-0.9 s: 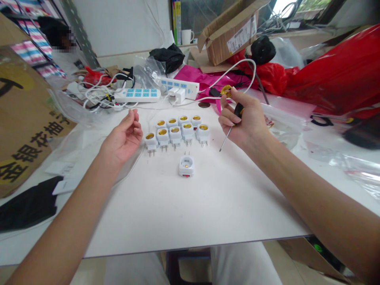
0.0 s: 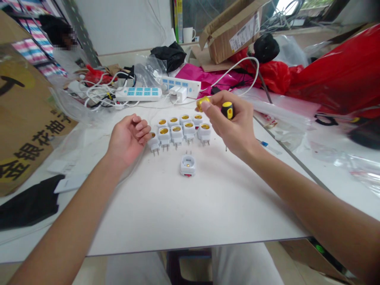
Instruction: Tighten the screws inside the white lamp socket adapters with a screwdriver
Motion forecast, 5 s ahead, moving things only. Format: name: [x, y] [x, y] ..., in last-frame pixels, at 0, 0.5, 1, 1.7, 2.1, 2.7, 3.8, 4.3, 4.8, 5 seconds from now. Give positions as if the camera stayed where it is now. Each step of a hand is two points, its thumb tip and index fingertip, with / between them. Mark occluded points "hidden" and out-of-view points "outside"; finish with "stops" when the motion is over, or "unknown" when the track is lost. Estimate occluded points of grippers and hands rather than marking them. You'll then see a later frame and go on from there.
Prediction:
black and yellow screwdriver: [227, 116] [201, 152] [199, 156] [199, 156] [198, 157] [198, 158] [194, 158] stops
white lamp socket adapter with red switch: [188, 166] [188, 166] [185, 168] [184, 161] [183, 161] [181, 161] stops
gold threaded socket shell: [203, 104] [186, 152] [186, 158] [184, 154] [183, 154] [181, 154] stops
left hand: [141, 117]/[134, 121] [143, 114]/[134, 126] [168, 117]/[156, 139] [176, 123]/[162, 146] [176, 124]/[164, 148] [179, 126]/[166, 148] [186, 131]/[179, 145] [182, 126]/[178, 139] stops
right hand: [199, 106]/[206, 114] [188, 161]/[185, 157] [187, 167]/[186, 163] [185, 161]/[178, 157] [185, 162]/[177, 158] [185, 161]/[183, 162] [181, 161]/[177, 159] [178, 163]/[179, 160] stops

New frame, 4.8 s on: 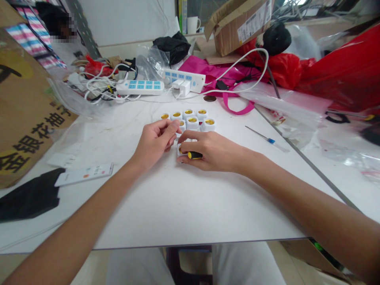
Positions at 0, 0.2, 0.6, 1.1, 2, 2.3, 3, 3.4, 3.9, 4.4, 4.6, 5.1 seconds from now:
black and yellow screwdriver: [196, 155] [196, 155] [196, 156] [197, 156] [197, 157] [197, 156] [235, 108] [217, 111] [204, 114] [205, 113] [206, 112] [208, 109]
left hand: [186, 120]/[181, 135] [187, 122]/[182, 132] [185, 121]/[182, 129] [186, 122]/[182, 129] [182, 119]/[181, 126] [181, 120]/[176, 123] [184, 121]/[178, 127] [185, 124]/[180, 126] [174, 114]/[170, 118] [173, 114]/[169, 116] [176, 117]/[172, 116] [184, 125]/[180, 124]
right hand: [180, 160]/[181, 156] [180, 160]/[181, 157] [180, 162]/[182, 158] [181, 162]/[185, 159] [183, 161]/[181, 158] [179, 166]/[179, 153] [266, 56]/[234, 95] [237, 70]/[217, 108] [219, 87]/[202, 114] [216, 87]/[202, 113] [219, 83]/[210, 111] [216, 85]/[220, 110]

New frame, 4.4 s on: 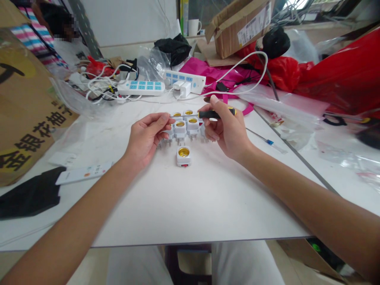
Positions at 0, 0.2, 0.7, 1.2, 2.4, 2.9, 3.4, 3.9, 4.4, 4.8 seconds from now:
black and yellow screwdriver: [205, 115] [206, 114] [208, 111] [208, 110] [213, 112] [215, 112] [215, 109] [216, 111] [219, 107] [225, 104]
left hand: [174, 115]/[170, 117] [177, 118]/[173, 117] [184, 126]/[180, 125] [184, 127]/[179, 123] [190, 131]/[184, 131] [191, 133]/[185, 133] [191, 135]/[188, 134] [189, 136]/[191, 133] [185, 132]/[186, 131] [172, 116]/[164, 138]
right hand: [216, 90]/[202, 115] [219, 87]/[209, 113] [216, 88]/[219, 112] [219, 84]/[218, 111] [208, 99]/[220, 104] [207, 99]/[218, 105] [205, 98]/[217, 107] [209, 100]/[221, 109] [216, 95]/[224, 104] [222, 89]/[231, 100]

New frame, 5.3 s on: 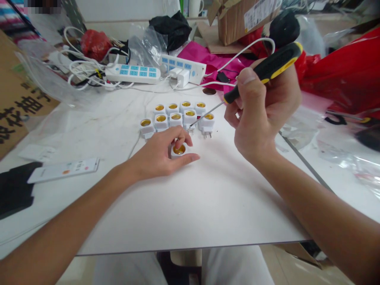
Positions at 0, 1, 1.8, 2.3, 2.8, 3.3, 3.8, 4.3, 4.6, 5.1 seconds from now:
black and yellow screwdriver: [239, 90] [241, 115] [228, 136] [216, 136] [210, 137] [211, 138] [208, 143] [205, 144] [205, 144] [209, 139]
white lamp socket adapter with red switch: [179, 152] [192, 171] [195, 177] stops
gold threaded socket shell: [179, 149] [193, 170] [195, 176] stops
tiny metal screw: [191, 126] [202, 156] [195, 159] hidden hidden hidden hidden hidden hidden hidden
left hand: [198, 157]/[176, 150] [218, 196]/[187, 164] unknown
right hand: [240, 66]/[246, 85] [231, 102]/[239, 103] [212, 139]/[219, 138] [203, 142]/[210, 140] [197, 142]/[215, 145] [199, 141]/[213, 144] [201, 146]/[210, 147] [198, 146]/[208, 149] [197, 146]/[206, 149] [201, 141]/[214, 144]

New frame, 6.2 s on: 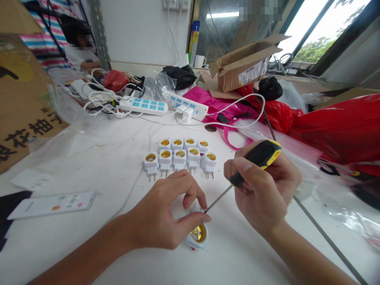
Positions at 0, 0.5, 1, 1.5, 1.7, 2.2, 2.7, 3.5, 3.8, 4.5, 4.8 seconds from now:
black and yellow screwdriver: [240, 176] [242, 176] [243, 178] [240, 179] [244, 180] [243, 179] [240, 183] [225, 193] [223, 192] stops
tiny metal screw: [205, 211] [205, 208] [203, 206] [202, 204] [203, 204] [203, 204] [207, 208] [200, 231] stops
left hand: [207, 219]/[183, 209] [208, 214]/[182, 206] [205, 209]/[182, 205] [205, 209]/[182, 205] [205, 208]/[181, 205] [205, 207]/[182, 206] [209, 213]/[183, 209] [201, 196]/[198, 217] [203, 194]/[197, 217] [203, 199]/[186, 213] [204, 200]/[188, 213]
right hand: [233, 157]/[241, 170] [235, 156]/[242, 166] [234, 159]/[241, 169] [232, 161]/[237, 170] [236, 160]/[241, 173] [235, 160]/[239, 172] [227, 163]/[231, 174] [210, 178]/[220, 192] [211, 186]/[219, 198] [209, 190]/[219, 201] [211, 189]/[218, 198]

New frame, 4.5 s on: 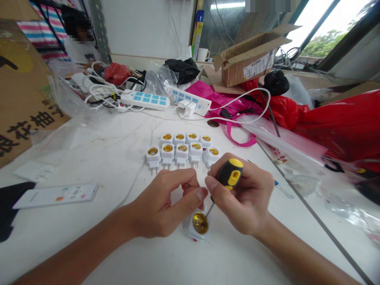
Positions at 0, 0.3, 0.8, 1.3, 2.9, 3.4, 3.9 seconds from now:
black and yellow screwdriver: [223, 185] [225, 184] [223, 185] [222, 186] [215, 187] [218, 173] [221, 176]
white lamp socket adapter with red switch: [199, 226] [199, 226] [199, 226] [199, 226] hidden [198, 202] [201, 204]
gold threaded socket shell: [200, 223] [200, 223] [200, 223] [200, 223] hidden [200, 200] [202, 201]
left hand: [206, 192]/[189, 205] [207, 192]/[191, 206] [207, 194]/[191, 205] [208, 214]/[185, 202] unknown
right hand: [212, 183]/[223, 194] [214, 182]/[222, 190] [210, 182]/[224, 192] [209, 186]/[214, 196] [201, 193]/[206, 176] [197, 178]/[218, 148] [222, 165]/[224, 152]

